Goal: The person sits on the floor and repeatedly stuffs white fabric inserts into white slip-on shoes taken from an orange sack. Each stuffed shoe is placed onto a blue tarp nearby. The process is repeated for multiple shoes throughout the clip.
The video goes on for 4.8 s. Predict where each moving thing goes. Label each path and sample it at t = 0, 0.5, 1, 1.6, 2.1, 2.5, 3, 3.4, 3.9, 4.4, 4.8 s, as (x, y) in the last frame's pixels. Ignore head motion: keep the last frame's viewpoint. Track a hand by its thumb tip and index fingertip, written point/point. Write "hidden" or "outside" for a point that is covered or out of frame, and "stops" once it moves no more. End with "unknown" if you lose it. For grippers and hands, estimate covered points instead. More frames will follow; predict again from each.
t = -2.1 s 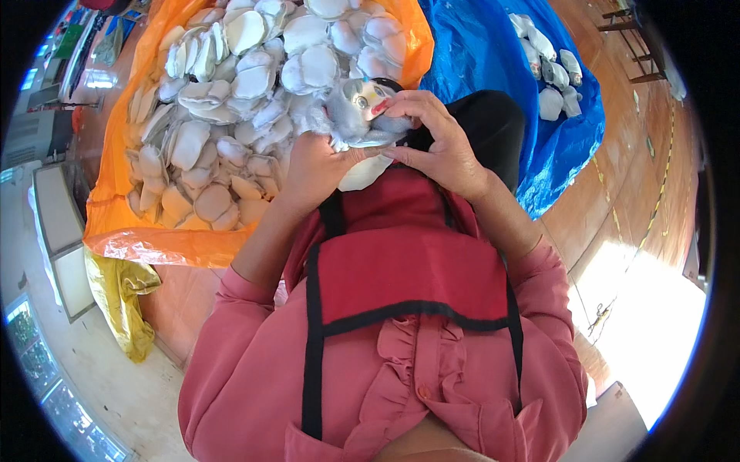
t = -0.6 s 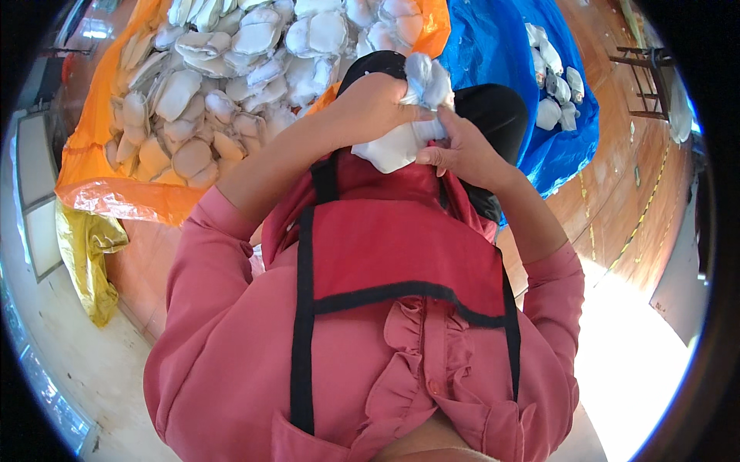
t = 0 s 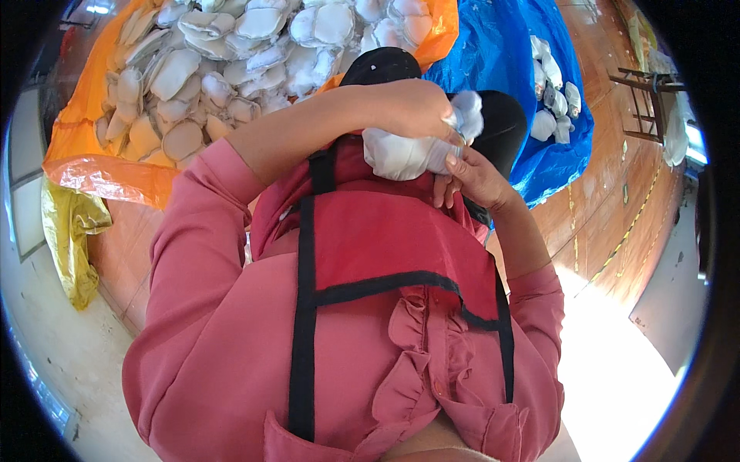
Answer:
white and gray plush doll skin with face: (419, 144) (415, 142) (435, 133) (438, 143) (440, 128) (416, 104) (410, 117) (417, 88) (408, 88) (429, 81) (424, 75)
left hand: (457, 144)/(426, 129) (472, 115)/(450, 115) (429, 141)/(425, 115) (427, 153)/(423, 122) (418, 129)/(425, 110) (407, 81)/(403, 73) (390, 75)/(397, 79) (394, 66)/(420, 87) (405, 65)/(402, 65) (425, 101)/(417, 75) (429, 114)/(427, 72)
right hand: (446, 158)/(424, 162) (433, 151)/(399, 143) (465, 139)/(421, 137) (452, 163)/(408, 160) (447, 145)/(425, 129) (477, 127)/(466, 101) (459, 111)/(445, 99) (445, 93)/(445, 90) (439, 103)/(436, 87) (455, 102)/(450, 85) (427, 111)/(431, 94)

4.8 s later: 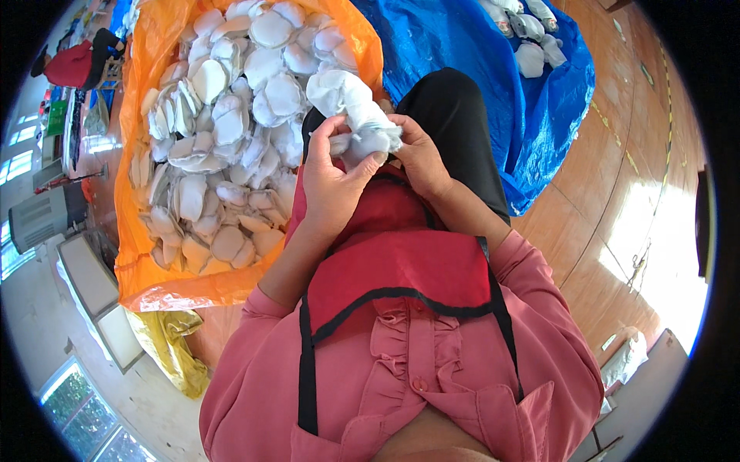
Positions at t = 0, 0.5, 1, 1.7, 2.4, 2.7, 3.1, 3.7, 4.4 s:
white and gray plush doll skin with face: (353, 115) (344, 120) (357, 141) (376, 145) (370, 150) (376, 161) (347, 149) (368, 168) (370, 193)
left hand: (371, 152)/(345, 118) (350, 150)/(329, 128) (356, 163)/(345, 143) (353, 178)/(339, 146) (352, 178)/(341, 167) (354, 182)/(351, 165) (316, 177)/(319, 171) (342, 182)/(358, 158) (371, 179)/(381, 148)
right hand: (381, 141)/(378, 121) (375, 156)/(376, 131) (386, 159)/(393, 151) (396, 142)/(375, 112) (395, 154)/(378, 111) (383, 160)/(378, 128) (381, 157)/(375, 131) (382, 190)/(371, 159) (388, 213)/(388, 194)

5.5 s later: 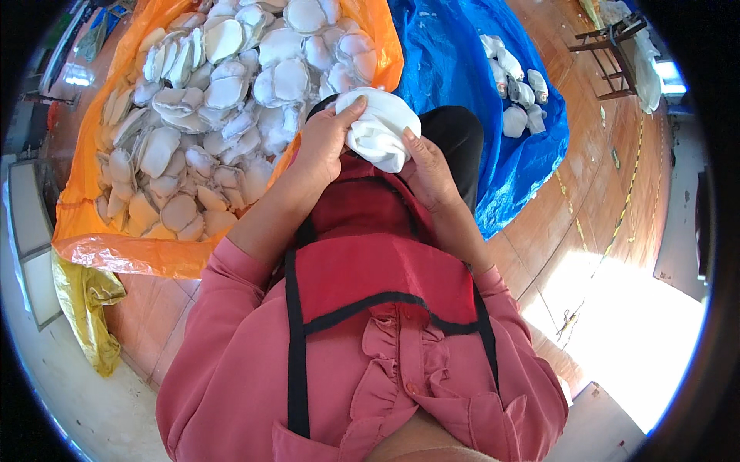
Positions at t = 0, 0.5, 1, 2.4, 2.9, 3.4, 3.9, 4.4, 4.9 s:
white and gray plush doll skin with face: (378, 128) (367, 114) (330, 126) (450, 155) (465, 195) (499, 103) stops
left hand: (363, 100)/(364, 103) (351, 98)/(356, 108) (331, 106)/(338, 110) (465, 152)/(467, 119) (260, 148)/(259, 141) (245, 195)/(245, 192) (244, 198)/(240, 197) (275, 217)/(275, 216) (272, 212)/(272, 212)
right hand: (406, 131)/(389, 127) (388, 140)/(389, 124) (364, 155)/(364, 140) (489, 160)/(488, 150) (484, 190)/(481, 194) (463, 154)/(465, 149) (465, 146)/(461, 138) (478, 138)/(474, 131) (464, 140)/(459, 137)

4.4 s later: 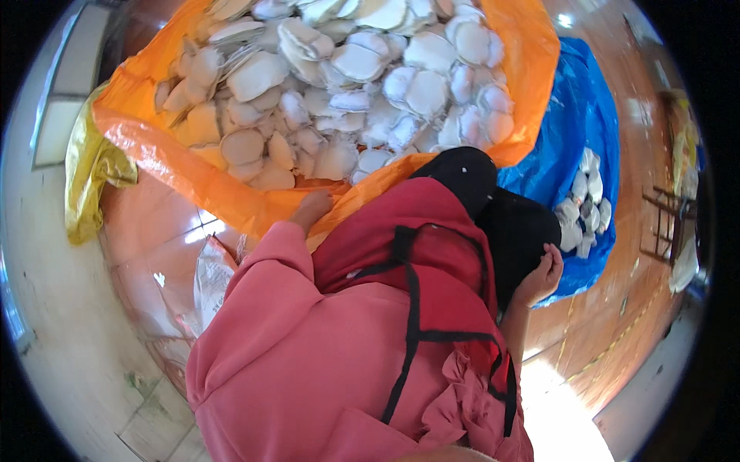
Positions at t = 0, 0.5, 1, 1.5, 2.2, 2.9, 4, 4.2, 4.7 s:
flat white two-lobed fabric shell: (243, 152) (243, 152) (243, 152) (243, 152) (246, 152) (270, 135) (409, 109) (457, 144) (487, 196)
left hand: (331, 200)/(330, 198) (329, 192)/(327, 191) (332, 185)/(329, 185) (301, 157)/(298, 154) (246, 142)/(228, 143) (262, 142)/(253, 144) (348, 105)/(341, 95) (390, 134)/(385, 116) (440, 165)/(439, 146)
right hand: (551, 255)/(551, 247) (542, 251)/(540, 246) (538, 255)/(538, 249) (546, 257)/(546, 250) (555, 252)/(554, 244) (553, 254)/(552, 246) (511, 217)/(515, 204) (486, 207)/(506, 183) (455, 232)/(466, 202)

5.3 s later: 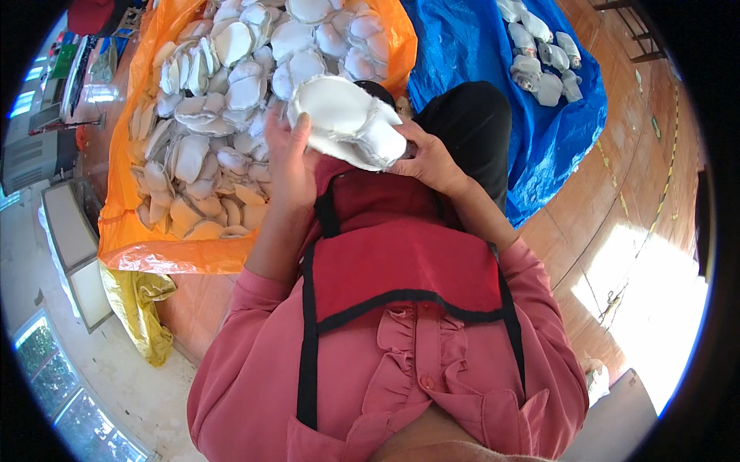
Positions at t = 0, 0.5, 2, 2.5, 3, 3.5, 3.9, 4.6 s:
flat white two-lobed fabric shell: (346, 121) (375, 168) (351, 138) (352, 140) (355, 142) (358, 142) (361, 137) (366, 150)
left hand: (309, 120)/(299, 100) (350, 175)/(352, 146) (321, 136)/(322, 124) (323, 137)/(323, 129) (325, 136)/(327, 131) (336, 145)/(323, 131) (385, 158)/(371, 143) (355, 133)/(350, 130)
right hand: (383, 170)/(380, 134) (403, 193)/(381, 159) (403, 130)/(395, 140) (400, 135)/(386, 134) (395, 139)/(385, 137) (394, 139)/(391, 143) (382, 141)/(385, 146) (385, 145)/(395, 146)

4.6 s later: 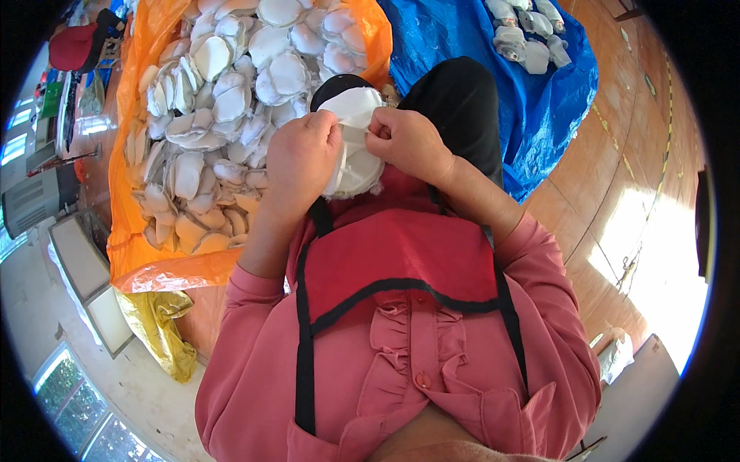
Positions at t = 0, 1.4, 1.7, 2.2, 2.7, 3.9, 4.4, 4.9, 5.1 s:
flat white two-lobed fabric shell: (351, 143) (327, 133) (343, 136) (357, 151) (369, 147) (387, 197) (401, 203) stops
left hand: (335, 128)/(330, 126) (343, 186)/(316, 126) (350, 188)/(342, 125) (359, 196)/(358, 162) (369, 195)/(353, 165) (363, 227)/(372, 199) (374, 225)/(388, 203) (372, 239)/(398, 197) (371, 240)/(399, 195)
right hand: (369, 135)/(380, 135) (368, 115)/(356, 94) (375, 113)/(357, 101) (381, 130)/(359, 112) (390, 108)/(380, 106) (375, 176)/(383, 172) (419, 132)/(381, 128) (414, 142)/(383, 142) (412, 140)/(384, 144)

